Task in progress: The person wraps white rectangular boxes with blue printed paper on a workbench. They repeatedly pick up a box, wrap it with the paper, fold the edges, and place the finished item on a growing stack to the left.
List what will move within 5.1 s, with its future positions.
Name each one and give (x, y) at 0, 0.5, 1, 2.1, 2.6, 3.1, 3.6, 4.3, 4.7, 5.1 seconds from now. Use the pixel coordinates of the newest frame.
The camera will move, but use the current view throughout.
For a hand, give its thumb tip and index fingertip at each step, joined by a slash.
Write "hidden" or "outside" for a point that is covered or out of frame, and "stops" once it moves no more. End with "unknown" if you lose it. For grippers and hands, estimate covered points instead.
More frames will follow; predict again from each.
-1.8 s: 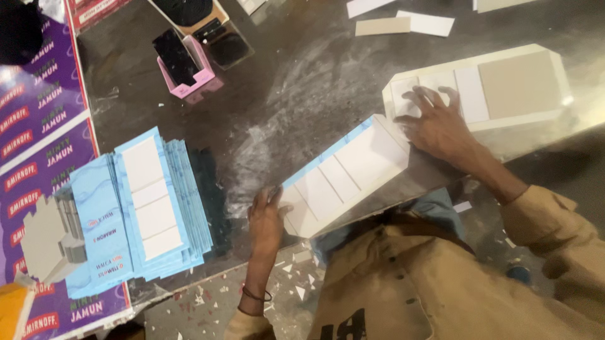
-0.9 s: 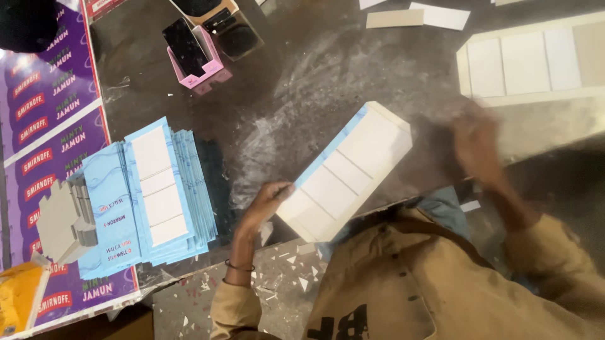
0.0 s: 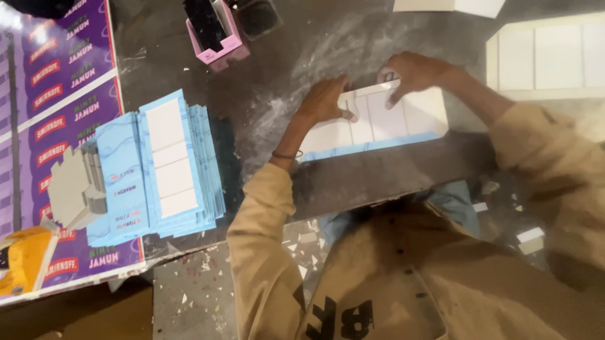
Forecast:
white panel board with blue paper wrap: (372, 121) (375, 129) (371, 125) (390, 143) (375, 136) (378, 149) (377, 150) (378, 153) stops
left hand: (351, 123)/(346, 88) (362, 127)/(351, 109) (333, 139)/(326, 118) (343, 178)/(341, 167) (343, 144)/(342, 138) (353, 102)/(344, 85) (344, 100)/(346, 90) (350, 113)/(349, 82) (347, 121)/(340, 90) (346, 116)/(338, 83)
right hand: (391, 107)/(386, 82) (397, 114)/(384, 93) (372, 129)/(370, 101) (428, 175)/(426, 158) (394, 112)/(391, 103) (376, 96)/(372, 72) (382, 96)/(373, 84) (364, 116)/(364, 93) (386, 97)/(387, 68) (447, 193)/(439, 206)

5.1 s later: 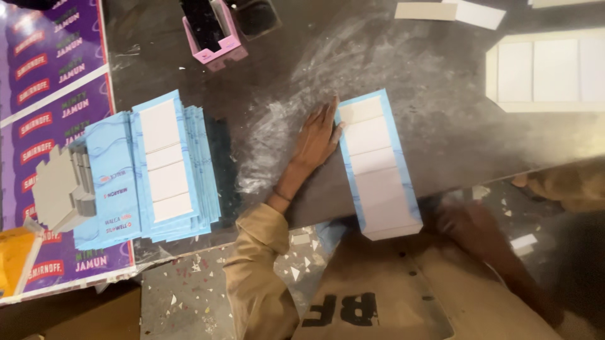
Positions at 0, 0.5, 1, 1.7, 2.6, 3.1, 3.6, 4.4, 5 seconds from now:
white panel board with blue paper wrap: (378, 163) (393, 140) (371, 141) (378, 153) (386, 161) (364, 157) (379, 156) (385, 155) (381, 165)
left hand: (345, 124)/(337, 92) (337, 162)/(317, 135) (345, 111)/(325, 91) (340, 99)/(339, 81) (349, 118)/(344, 82) (349, 119)/(336, 78) (352, 122)/(349, 78) (349, 124)/(349, 106) (347, 120)/(353, 104)
right hand: (444, 201)/(436, 214) (435, 170)/(432, 156) (383, 91)/(384, 79) (379, 105)/(379, 85) (380, 115)/(375, 90) (381, 114)/(378, 88) (382, 114)/(376, 89) (358, 135)/(365, 103) (354, 136)/(362, 102)

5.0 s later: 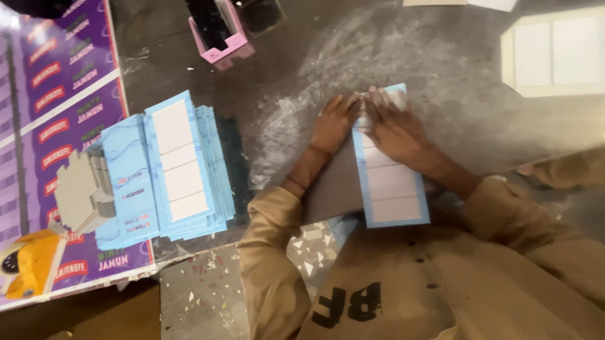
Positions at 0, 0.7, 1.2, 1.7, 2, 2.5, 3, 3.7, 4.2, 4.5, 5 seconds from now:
white panel board with blue paper wrap: (389, 159) (368, 171) (191, 152) (177, 177) (176, 161) (173, 178) stops
grey and white panel board with blue paper wrap: (588, 51) (588, 51) (588, 51) (588, 51) (588, 51) (588, 51) outside (471, 170) (403, 137) (385, 136) (389, 142)
left hand: (356, 115)/(361, 99) (389, 218)/(368, 186) (177, 204)/(170, 200) (218, 186)/(148, 180) (202, 185)/(141, 177) (340, 123)/(319, 82) (533, 107)/(540, 51) (413, 174)/(402, 136) (368, 140)/(368, 114) (353, 139)/(351, 115) (347, 154)/(344, 132)
right hand: (363, 131)/(370, 97) (405, 188)/(412, 159) (394, 189)/(380, 174) (393, 200)/(384, 181) (403, 217)/(392, 187) outside outside (532, 164)/(538, 147) (451, 118)/(446, 97) (405, 116)/(395, 95) (413, 121)/(404, 102)

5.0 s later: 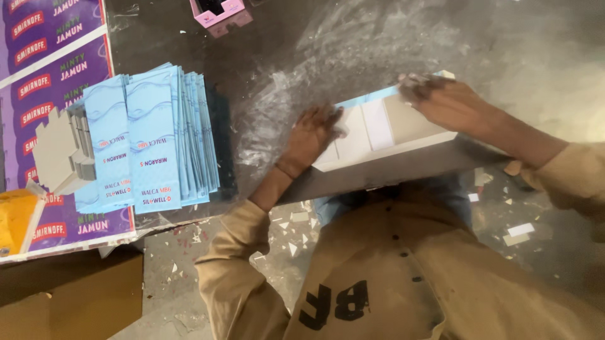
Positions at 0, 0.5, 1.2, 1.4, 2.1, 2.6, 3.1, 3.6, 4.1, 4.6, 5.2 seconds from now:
grey and white panel board with blue paper wrap: (386, 123) (392, 124) (422, 138) (438, 142) (405, 132) (389, 121) (389, 123) (395, 118) (395, 123) (399, 119) (394, 125)
left hand: (341, 132)/(340, 109) (330, 138)/(328, 113) (377, 172)/(354, 122) (400, 179)/(377, 135) (408, 196)/(406, 194) (363, 126)/(351, 73) (354, 111)/(356, 90) (343, 139)/(337, 107) (346, 141)/(344, 110) (346, 141)/(342, 108) (340, 144)/(336, 117)
right hand: (413, 103)/(405, 82) (337, 139)/(344, 106) (485, 173)/(466, 176) (441, 189)/(422, 193) (437, 163)/(439, 150) (416, 95)/(407, 80) (407, 107)/(402, 93) (385, 131)/(402, 82) (392, 122)/(410, 81) (360, 135)/(376, 100) (417, 109)/(448, 72)

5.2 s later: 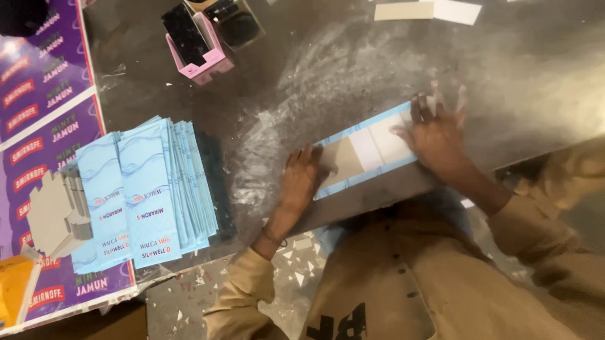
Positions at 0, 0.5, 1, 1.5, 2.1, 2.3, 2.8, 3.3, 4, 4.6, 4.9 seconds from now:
grey and white panel board with blue paper wrap: (376, 147) (380, 146) (368, 160) (356, 151) (361, 166) (361, 158) (365, 160) (369, 160) (373, 160) (400, 134) (360, 124)
left hand: (326, 171)/(320, 146) (321, 172)/(309, 140) (326, 187)/(325, 184) (341, 203)/(346, 197) (338, 112)/(332, 97) (340, 109)/(329, 93) (338, 112)/(329, 103) (334, 126)/(329, 105) (326, 142)/(314, 109) (334, 202)/(332, 186) (360, 185)/(354, 184)
right hand: (394, 131)/(417, 95) (341, 183)/(334, 160) (405, 225)/(393, 215) (374, 153)/(369, 136) (372, 152)/(367, 125) (358, 114)/(361, 74) (362, 114)/(354, 102) (350, 126)/(354, 93) (425, 167)/(429, 147) (444, 158)/(453, 134) (369, 98)/(368, 82)

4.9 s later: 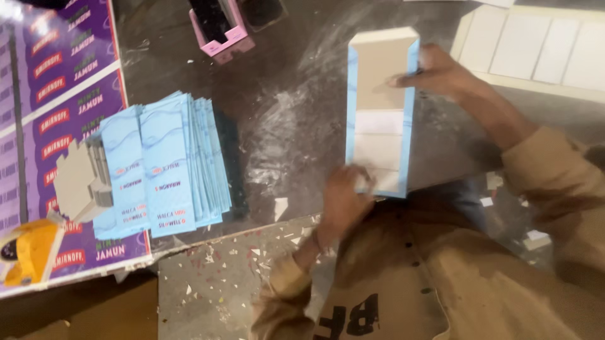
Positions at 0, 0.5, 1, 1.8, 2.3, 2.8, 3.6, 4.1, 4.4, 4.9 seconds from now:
grey and white panel board with blue paper wrap: (380, 113) (386, 155) (389, 150) (398, 153) (380, 160) (274, 125) (182, 171) (177, 175) (181, 168) (181, 168)
white panel board with blue paper wrap: (560, 52) (560, 52) (560, 52) (560, 52) (560, 52) (560, 52) (560, 52) (545, 90) (442, 148) (431, 161)
left hand: (376, 175)/(370, 175) (359, 105)/(352, 88) (353, 107)/(351, 93) (352, 114)/(343, 91) (419, 226)/(381, 169) (274, 197)/(270, 189) (213, 205)/(170, 193) (230, 199)/(181, 191) (400, 171)/(398, 132) (423, 172)/(445, 147)
right hand: (392, 86)/(391, 70) (380, 104)/(375, 80) (380, 109)/(375, 83) (382, 116)/(399, 77) (414, 194)/(428, 158) (395, 186)/(381, 170) (451, 164)/(443, 140) (520, 117)/(522, 98) (441, 170)/(441, 144) (514, 182)/(513, 175)

